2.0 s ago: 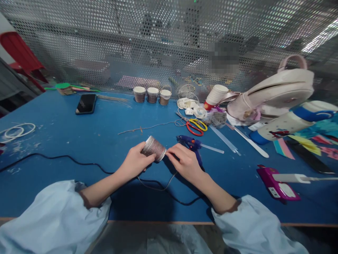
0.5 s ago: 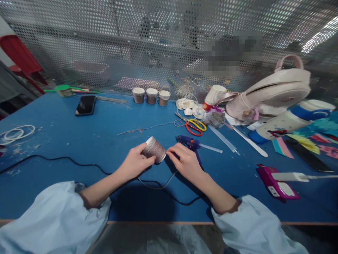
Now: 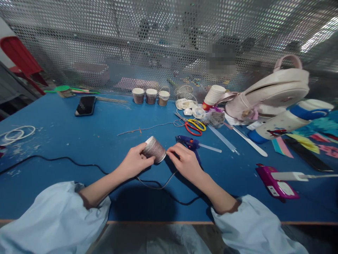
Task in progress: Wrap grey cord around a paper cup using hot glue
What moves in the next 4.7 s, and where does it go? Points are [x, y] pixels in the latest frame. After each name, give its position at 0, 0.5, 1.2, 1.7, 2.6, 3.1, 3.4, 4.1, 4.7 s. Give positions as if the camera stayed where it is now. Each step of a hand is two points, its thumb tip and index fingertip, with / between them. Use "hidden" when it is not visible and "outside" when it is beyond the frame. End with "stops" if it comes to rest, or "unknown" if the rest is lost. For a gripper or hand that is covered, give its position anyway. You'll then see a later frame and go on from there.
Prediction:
cord-wrapped paper cup: [155, 149] [155, 148] [156, 150] [155, 151] [151, 147] [150, 145] stops
blue hot glue gun: [189, 144] [189, 144] [189, 144] [189, 144] [189, 144] [187, 143] [182, 157] [179, 162] [179, 163]
grey cord: [162, 188] [161, 188] [161, 188] [161, 185] [169, 181] stops
left hand: [154, 158]/[150, 156] [154, 157]/[153, 153] [155, 153]/[155, 150] [159, 159]/[154, 150] [155, 152]/[150, 148] stops

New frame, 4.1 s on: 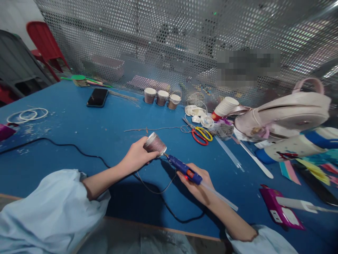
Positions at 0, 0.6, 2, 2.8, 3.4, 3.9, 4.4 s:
blue hot glue gun: [184, 169] [184, 170] [191, 168] [192, 168] [188, 171] [199, 155] [194, 150]
right hand: [179, 173]/[181, 174] [180, 174]/[180, 173] [183, 170]/[191, 177] [184, 170]/[192, 176] [181, 173]/[188, 179] [191, 156]/[192, 167] [196, 158]/[200, 160]

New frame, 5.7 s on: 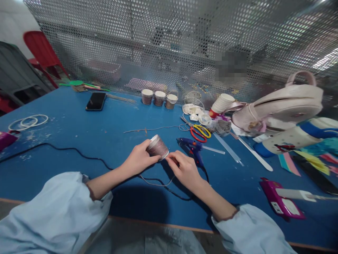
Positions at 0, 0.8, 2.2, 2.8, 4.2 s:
left hand: [161, 157]/[152, 153] [161, 159]/[152, 154] [159, 159]/[155, 156] [158, 159]/[156, 155] [161, 158]/[157, 146]
right hand: [169, 158]/[166, 161] [170, 157]/[169, 159] [172, 157]/[171, 160] [172, 157]/[171, 160] [171, 161]/[169, 150]

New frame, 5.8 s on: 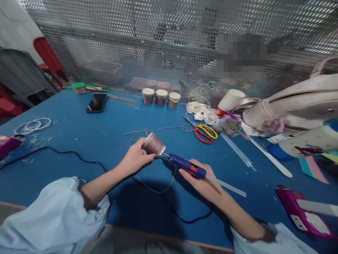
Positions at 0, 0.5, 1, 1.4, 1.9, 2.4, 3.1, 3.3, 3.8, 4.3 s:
blue hot glue gun: [187, 167] [183, 169] [184, 170] [183, 172] [186, 170] [189, 168] [192, 166] [193, 166] [193, 167] [194, 164]
right hand: [180, 169]/[183, 171] [177, 171]/[181, 174] [179, 172]/[182, 174] [179, 174]/[182, 177] [181, 173]/[182, 174] [183, 170]/[185, 173] [184, 168]/[193, 176] [184, 169]/[194, 177] [184, 169]/[194, 177] [186, 166]/[195, 173]

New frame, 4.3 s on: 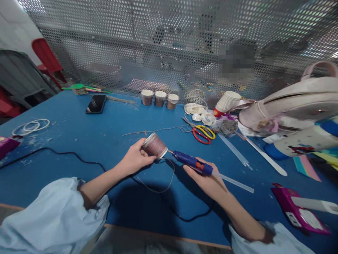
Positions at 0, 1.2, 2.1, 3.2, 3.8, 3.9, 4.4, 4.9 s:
cord-wrapped paper cup: [155, 145] [155, 146] [155, 145] [157, 151] [160, 156] stops
blue hot glue gun: [192, 163] [193, 161] hidden [194, 152] stops
left hand: [158, 157]/[152, 148] [157, 157]/[152, 147] [157, 157]/[152, 147] [158, 162]/[153, 155] [162, 168]/[155, 160] stops

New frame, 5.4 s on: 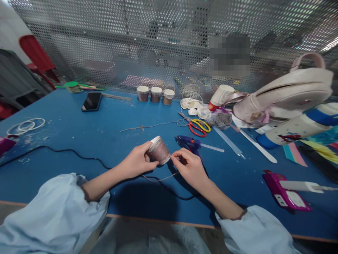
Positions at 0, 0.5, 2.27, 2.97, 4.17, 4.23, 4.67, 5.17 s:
cord-wrapped paper cup: [159, 150] [158, 150] [151, 141] [149, 139] [149, 139] [150, 140] [152, 142] [153, 143]
blue hot glue gun: [190, 144] [190, 144] [190, 144] [190, 144] [190, 154] [190, 159] [184, 164] [182, 168]
left hand: [159, 163]/[153, 157] [157, 159]/[153, 155] [146, 153]/[152, 142] [149, 147]/[152, 141] [153, 145]/[148, 142] [153, 145]/[148, 142] [156, 147]/[150, 145] [156, 147]/[151, 145]

